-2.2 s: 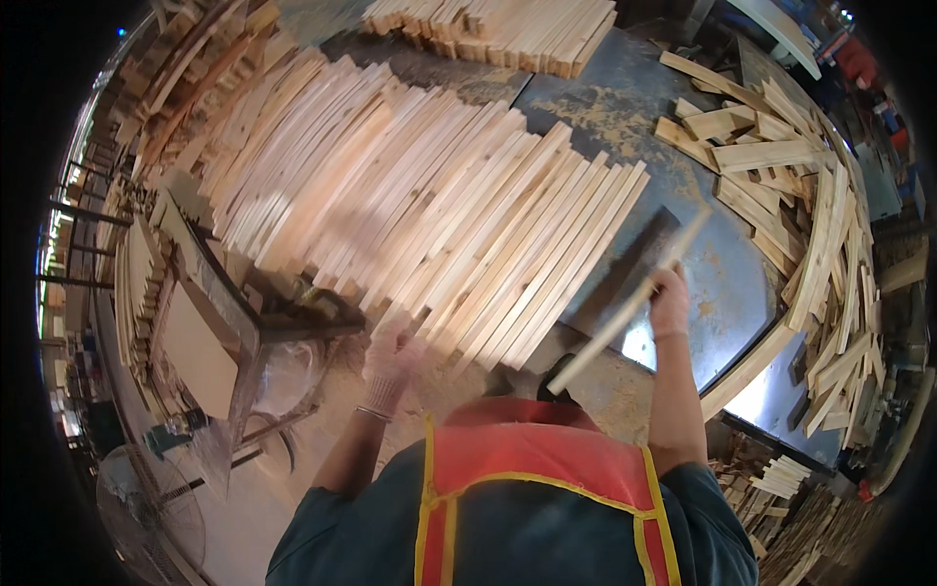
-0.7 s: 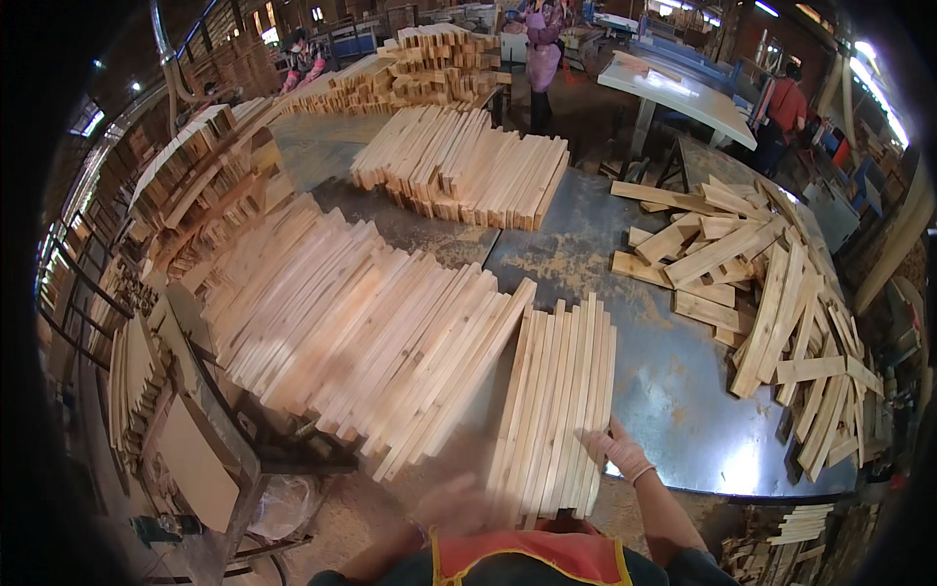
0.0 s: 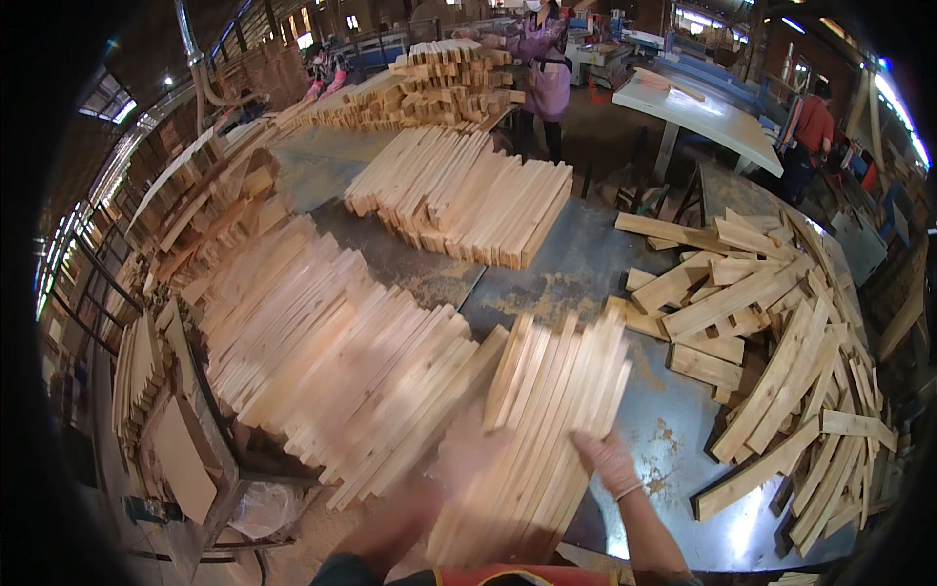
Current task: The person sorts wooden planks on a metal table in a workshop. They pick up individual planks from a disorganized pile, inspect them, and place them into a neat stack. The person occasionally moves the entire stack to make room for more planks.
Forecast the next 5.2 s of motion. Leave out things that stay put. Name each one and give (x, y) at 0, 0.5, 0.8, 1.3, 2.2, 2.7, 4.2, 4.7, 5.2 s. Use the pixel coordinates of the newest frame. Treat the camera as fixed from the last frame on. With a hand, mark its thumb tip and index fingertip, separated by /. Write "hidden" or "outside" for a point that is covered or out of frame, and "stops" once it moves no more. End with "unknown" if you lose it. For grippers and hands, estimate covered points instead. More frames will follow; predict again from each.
bundle of pale wooden slats: (539, 437) (527, 426) (500, 449) (494, 453) (487, 443) stops
curved yellowish plank: hidden hidden (556, 456) (545, 464) (568, 416) (590, 450) (724, 394) hidden hidden
pale wooden slat: hidden hidden hidden hidden hidden (415, 404) (571, 453) (546, 467) (558, 479)
curved knotty plank: hidden hidden hidden hidden hidden hidden (695, 374) (690, 409) (669, 485)
left hand: (511, 432)/(479, 403) (483, 434)/(477, 386) (427, 456)/(437, 433) (329, 468)/(310, 460) (497, 493)/(475, 435) (383, 433)/(403, 411) (553, 520)/(539, 485) (529, 511)/(527, 477) (327, 465)/(318, 465)
right hand: (575, 433)/(585, 415) (589, 445)/(622, 405) (550, 497)/(573, 460) (516, 484)/(541, 458) (571, 418)/(573, 406) (587, 438)/(590, 433) (601, 496)/(603, 468) (643, 422)/(657, 419) (657, 512)/(678, 483)

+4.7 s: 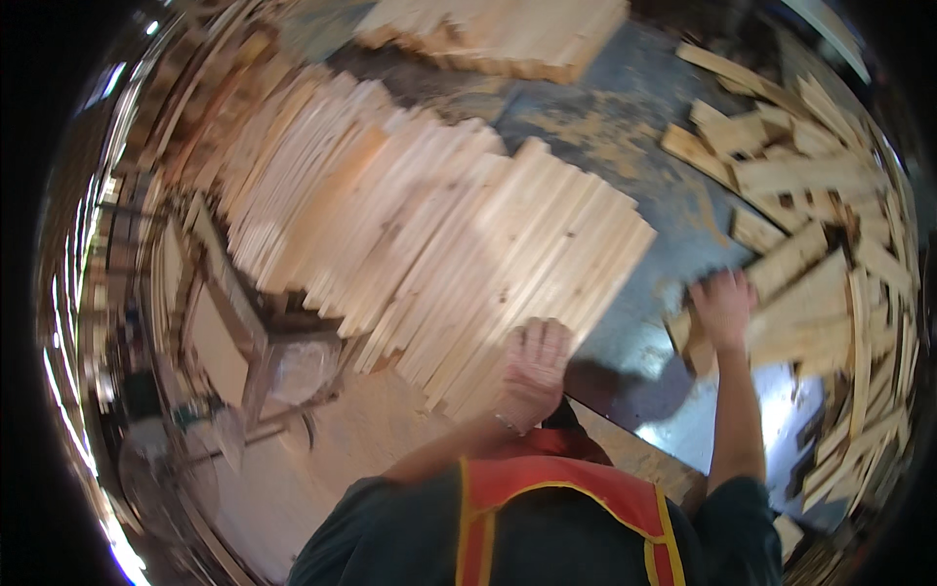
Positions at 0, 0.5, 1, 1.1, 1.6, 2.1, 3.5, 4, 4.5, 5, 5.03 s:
bundle of pale wooden slats: (527, 278) (527, 278) (527, 278) (527, 278) (527, 278) (506, 279) (580, 307) (679, 182) (583, 298) (559, 299) (569, 301)
pale wooden slat: (586, 315) (597, 331) hidden hidden hidden hidden hidden hidden hidden hidden hidden
curved knotty plank: (754, 286) (714, 372) (584, 334) (558, 343) (558, 343) (588, 342) (653, 315) hidden hidden hidden hidden
tan wooden slat: hidden (417, 241) (384, 230) (361, 230) (403, 224) (326, 222) (319, 212) stops
left hand: (558, 370)/(559, 328) (346, 315)/(340, 316) (337, 292)/(350, 304) (319, 288)/(338, 300) (269, 289)/(258, 261) (314, 242)/(310, 216) (547, 296)/(515, 282) (583, 251)/(510, 158) (506, 282)/(512, 240) (498, 278)/(492, 267) (510, 275)/(498, 266)
right hand: (699, 285)/(715, 285) (695, 399)/(723, 371) (592, 342)/(626, 306) (532, 315)/(561, 276) (356, 230)/(387, 186) (587, 312)/(637, 285) (631, 311)/(643, 292) (755, 295)/(774, 254) (639, 370)/(655, 337) (631, 338)/(650, 319) (629, 335)/(649, 319)

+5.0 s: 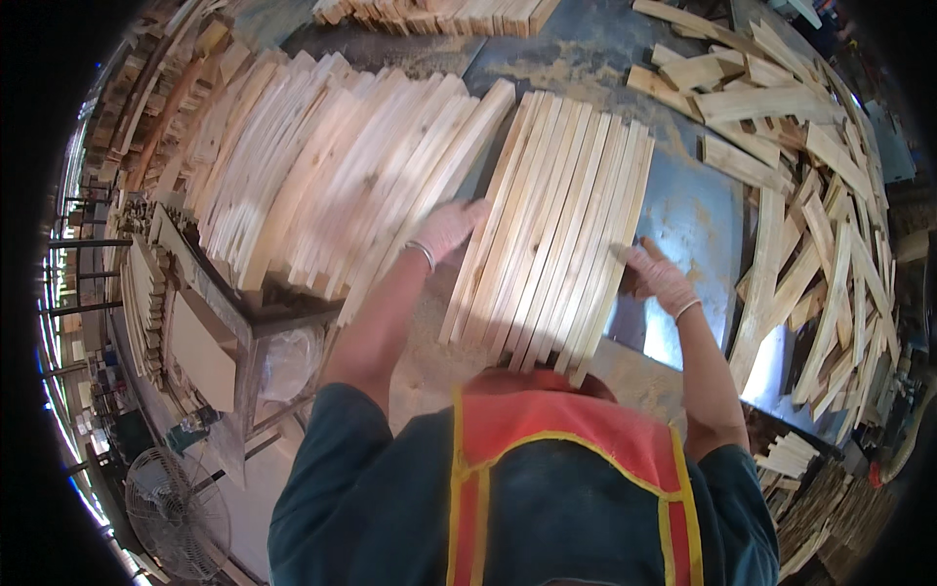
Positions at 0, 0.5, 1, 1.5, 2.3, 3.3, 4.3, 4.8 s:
bundle of pale wooden slats: (549, 234) (523, 196) (227, 145) (225, 171) (239, 153) stops
pale curved plank: hidden hidden hidden (492, 196) (492, 196) (562, 218) (829, 160) (829, 160)
orange-tinted plank: hidden hidden hidden hidden hidden hidden (788, 301) (719, 199)
curved tan plank: hidden hidden hidden hidden hidden hidden (760, 283) (756, 237)
left hand: (488, 216)/(472, 214) (487, 200)/(448, 173) (215, 119)/(226, 118) (210, 172)/(208, 168) (220, 163)/(208, 147) (574, 247)/(552, 210) (617, 317)/(630, 273) (704, 300)/(698, 300)
right hand: (616, 254)/(629, 241) (580, 220)/(581, 211) (247, 143)/(271, 143) (252, 199)/(272, 183) (262, 192)/(275, 169) (551, 285)/(568, 252) (809, 301)/(835, 294) (716, 280)/(753, 260)

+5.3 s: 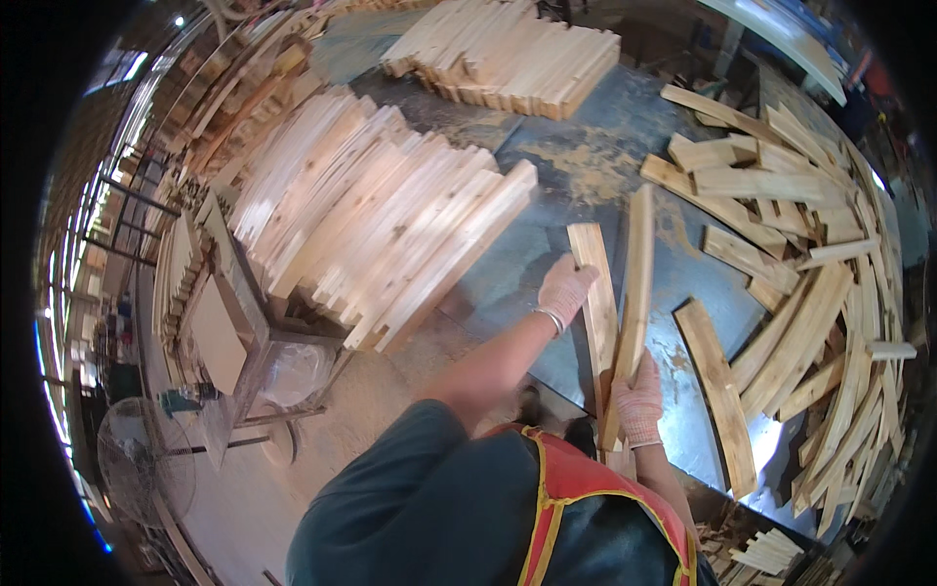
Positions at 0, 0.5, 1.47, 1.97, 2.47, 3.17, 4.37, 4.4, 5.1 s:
orange-tinted plank: (597, 315) (576, 288) (622, 342) (470, 290) (478, 283) (478, 283) (471, 295) (471, 295) (499, 244)
curved tan plank: (634, 315) (595, 295) hidden hidden hidden hidden hidden hidden hidden
curved yellowish plank: (717, 393) (717, 393) (800, 382) (739, 377) (550, 290) (497, 273) hidden hidden hidden
long tan plank: hidden hidden hidden hidden hidden (754, 313) (496, 289) (495, 290) (502, 285)
smooth pale plank: hidden hidden hidden (771, 329) (771, 329) (759, 359) (494, 295) (492, 295) (511, 283)
left hand: (590, 271)/(583, 272) (592, 312)/(551, 270) (626, 352)/(618, 336) (502, 296)/(499, 262) (520, 328)/(533, 301) (667, 404)/(673, 345) (407, 374)/(412, 377) (401, 374)/(408, 378) (433, 311)/(446, 284)
right hand: (624, 380)/(645, 350) (556, 394)/(591, 354) (761, 351)/(792, 351) (749, 382)/(752, 368) (722, 367)/(743, 362) (735, 387)/(745, 383) (497, 310)/(505, 305) (497, 309)/(505, 305) (524, 284)/(520, 282)

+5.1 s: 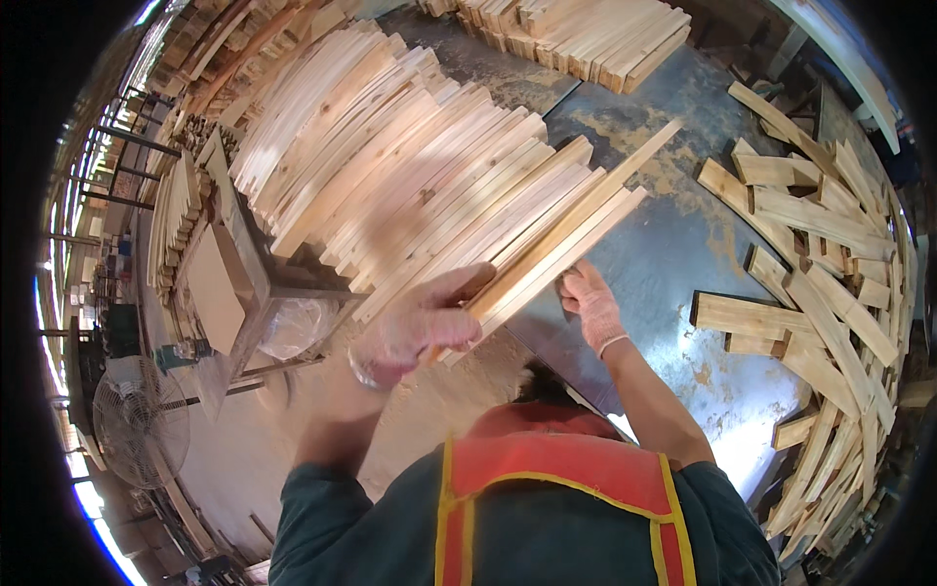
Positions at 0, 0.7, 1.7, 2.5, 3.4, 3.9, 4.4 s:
orange-tinted plank: (556, 237) (405, 237) (393, 163) stops
long tan plank: (539, 267) (510, 262) hidden hidden hidden hidden hidden
pair of tan planks: hidden hidden (738, 310) (640, 342) (530, 260) stops
wide pale plank: hidden hidden (817, 377) (788, 343) (788, 343) (788, 343) (793, 362)
left hand: (478, 320)/(489, 276) (443, 257)/(460, 230) (613, 322)/(636, 271) (568, 421)/(578, 396) (316, 252)/(310, 230) (374, 217)/(364, 187) (681, 351)/(712, 301)
right hand: (565, 271)/(558, 265) (545, 324)/(537, 279) (810, 390)/(803, 383) (639, 368)/(642, 361) (572, 338)/(585, 320) (772, 358)/(761, 360) (777, 353)/(775, 353)

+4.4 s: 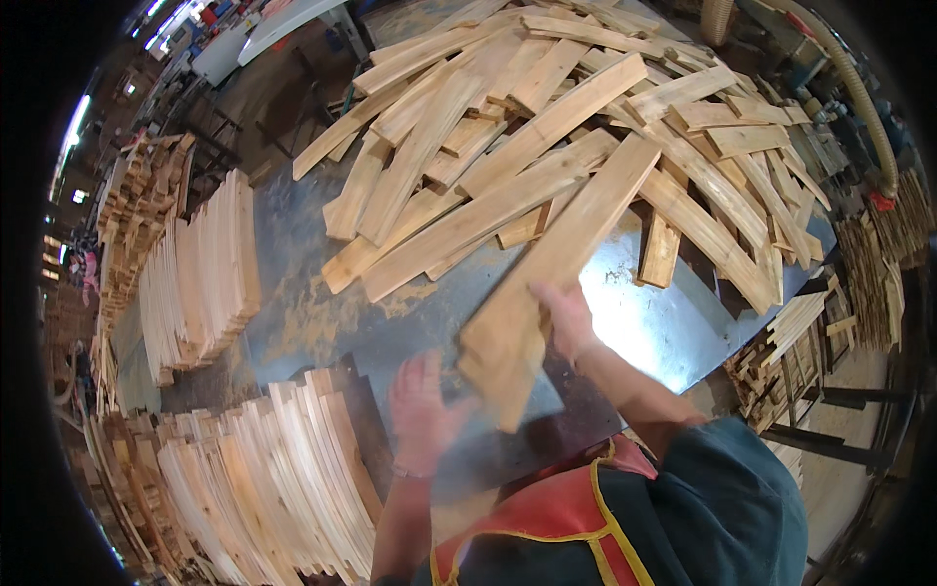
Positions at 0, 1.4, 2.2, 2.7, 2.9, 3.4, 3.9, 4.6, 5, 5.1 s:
wide pale plank: (564, 249) (362, 441) hidden hidden hidden hidden hidden hidden hidden hidden
pair of long pale planks: (486, 215) (482, 233) (466, 378) (371, 470) (384, 462) (384, 462) (384, 462) (384, 462) hidden hidden
curved knotty tan plank: (713, 237) (713, 237) (713, 237) (713, 237) (713, 237) (640, 303) (597, 336) (503, 402) (401, 462) (399, 455)
long curved pale plank: hidden hidden (758, 181) (758, 181) (758, 181) (758, 181) (711, 232) hidden hidden hidden
left hand: (467, 401)/(431, 351) (446, 462)/(402, 433) (481, 498)/(460, 458) (420, 499)/(381, 487) (416, 502)/(377, 483) (542, 439)/(518, 402) (558, 449)/(534, 412) (456, 518)/(416, 497) (430, 490)/(397, 471) (425, 490)/(395, 474)
right hand: (532, 281)/(542, 270) (479, 230)/(487, 234) (476, 374)/(478, 365) (411, 488)/(410, 466) (502, 360)/(500, 335) (675, 280)/(688, 239) (710, 287)/(724, 256) (506, 425)/(512, 382) (443, 426)/(443, 418) (496, 310)/(496, 315)

